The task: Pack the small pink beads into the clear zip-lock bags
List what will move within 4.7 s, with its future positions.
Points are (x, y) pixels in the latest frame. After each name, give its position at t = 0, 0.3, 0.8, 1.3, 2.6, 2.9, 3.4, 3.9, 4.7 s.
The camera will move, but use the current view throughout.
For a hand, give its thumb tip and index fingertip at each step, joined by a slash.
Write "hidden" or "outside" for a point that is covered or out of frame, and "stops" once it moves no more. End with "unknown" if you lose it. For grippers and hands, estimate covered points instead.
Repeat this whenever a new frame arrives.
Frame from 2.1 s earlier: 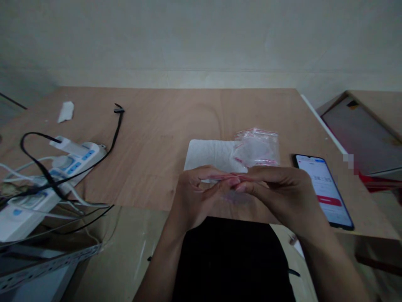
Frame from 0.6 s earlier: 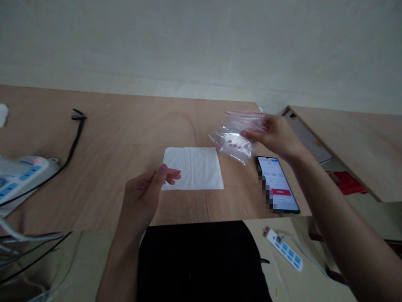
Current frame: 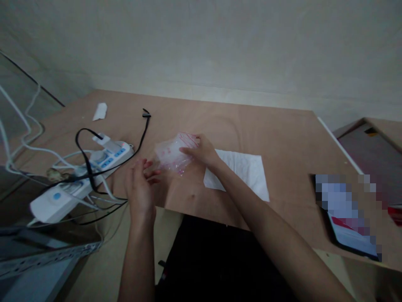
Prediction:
clear zip-lock bag: hidden hidden (168, 159) (216, 169) (274, 199) (279, 195) (266, 182) (256, 172) (275, 153)
left hand: (143, 157)/(148, 161) (163, 162)/(159, 162) (169, 156)/(174, 160) (212, 167)/(213, 169) (246, 190)/(244, 206) (244, 188)/(246, 201) (236, 171)/(243, 170) (231, 166)/(235, 175) (237, 153)/(231, 152)
right hand: (180, 149)/(186, 137) (191, 150)/(191, 147) (186, 156)/(186, 158) (222, 182)/(219, 183) (257, 242)/(258, 175) (263, 220)/(258, 175) (233, 168)/(248, 177) (252, 183)/(244, 170) (273, 152)/(287, 142)

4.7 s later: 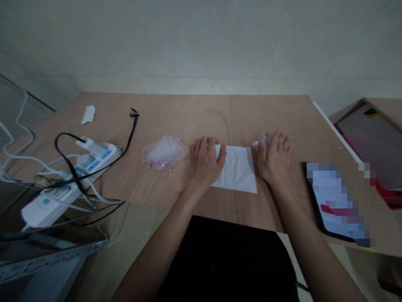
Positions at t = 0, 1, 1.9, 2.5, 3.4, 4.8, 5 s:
clear zip-lock bag: (261, 143) (270, 151) stops
clear zip-lock bag: hidden (213, 166) (220, 175) (223, 182) (238, 197) (239, 202) (239, 194)
left hand: (221, 146)/(216, 146) (218, 182)/(211, 153) (221, 167)/(224, 174) (221, 182)/(219, 194) (220, 184)/(216, 204) (224, 185)/(216, 205) (205, 167)/(216, 180)
right hand: (259, 142)/(275, 131) (217, 167)/(214, 169) (222, 188)/(219, 169) (232, 181)/(222, 178) (230, 223)/(229, 176) (215, 221)/(225, 180) (220, 209)/(223, 173)

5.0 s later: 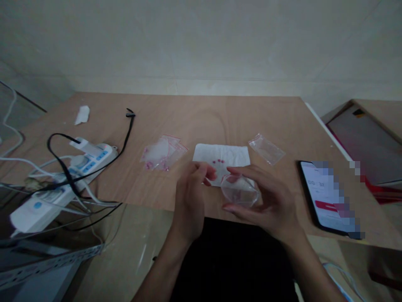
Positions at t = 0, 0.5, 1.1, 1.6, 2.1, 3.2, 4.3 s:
clear zip-lock bag: (240, 190) (246, 167) (253, 143) (259, 143) (261, 142) (271, 150) (271, 150)
clear zip-lock bag: hidden hidden hidden hidden hidden (184, 163) (219, 180)
left hand: (205, 165)/(216, 178) (222, 163)/(227, 163) (217, 155)/(215, 167) (227, 153)/(225, 157) (200, 146)/(196, 143) (182, 161)/(180, 162) (210, 189)/(208, 203)
right hand: (220, 206)/(223, 170) (212, 159)/(211, 165) (237, 156)/(234, 131) (254, 146)/(268, 136) (255, 143)/(278, 131) (213, 164)/(204, 158) (233, 178)/(227, 169)

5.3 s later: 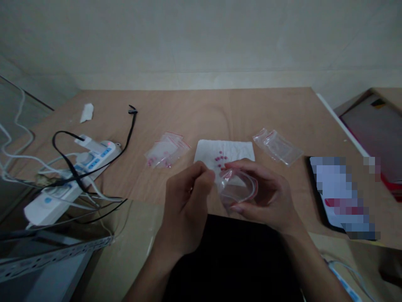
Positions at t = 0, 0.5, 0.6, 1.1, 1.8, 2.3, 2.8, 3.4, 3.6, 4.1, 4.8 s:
clear zip-lock bag: (237, 188) (260, 147) (264, 140) (279, 114) (266, 137) (267, 137) (283, 145) stops
clear zip-lock bag: hidden hidden hidden hidden hidden hidden (157, 154) (219, 172) (229, 174) (232, 179) (232, 174)
left hand: (205, 171)/(203, 193) (222, 155)/(233, 157) (222, 157)/(231, 157) (219, 141)/(221, 155) (229, 144)/(226, 147) (173, 140)/(168, 151) (162, 146)/(157, 158) (224, 165)/(216, 178) (220, 176)/(214, 188) (222, 170)/(215, 191) (225, 171)/(214, 184)

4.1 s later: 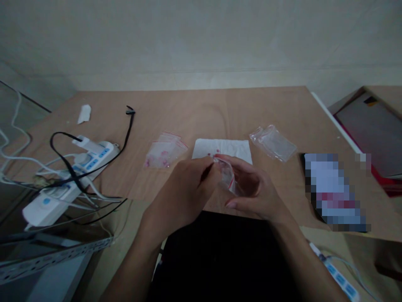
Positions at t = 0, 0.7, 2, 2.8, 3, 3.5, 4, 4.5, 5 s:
clear zip-lock bag: (227, 176) (226, 171) (220, 172) (255, 136) (254, 136) (261, 135) (277, 144) stops
clear zip-lock bag: hidden hidden hidden hidden hidden hidden (167, 143) (212, 154) (222, 149)
left hand: (218, 167)/(211, 188) (220, 168)/(210, 181) (217, 149)/(222, 150) (223, 145)/(220, 149) (223, 145)/(220, 148) (171, 146)/(163, 144) (165, 144)/(167, 143) (212, 149)/(217, 150) (229, 150)/(227, 157)
right hand: (222, 209)/(218, 157) (220, 184)/(220, 158) (208, 161)/(223, 165) (252, 141)/(266, 127) (248, 142)/(265, 130) (254, 137)/(275, 122) (261, 133)/(261, 123) (221, 154)/(213, 147) (226, 161)/(219, 151)

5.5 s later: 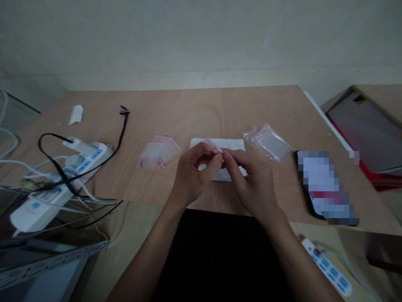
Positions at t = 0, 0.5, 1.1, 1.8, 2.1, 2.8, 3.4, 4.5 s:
clear zip-lock bag: (215, 151) (218, 154) (227, 167) (211, 160) (226, 145) (265, 105) (253, 136) (266, 145)
left hand: (222, 155)/(219, 159) (220, 150)/(218, 166) (216, 156)/(209, 172) (206, 150)/(212, 148) (211, 154)/(215, 146) (209, 137)/(209, 149) (219, 144)/(217, 150) (171, 146)/(189, 151)
right hand: (225, 157)/(210, 153) (222, 158)/(213, 161) (222, 185)/(221, 139) (213, 162)/(208, 162) (201, 166)/(221, 169) (247, 122)/(250, 91) (245, 142)/(260, 130) (205, 153)/(200, 151)

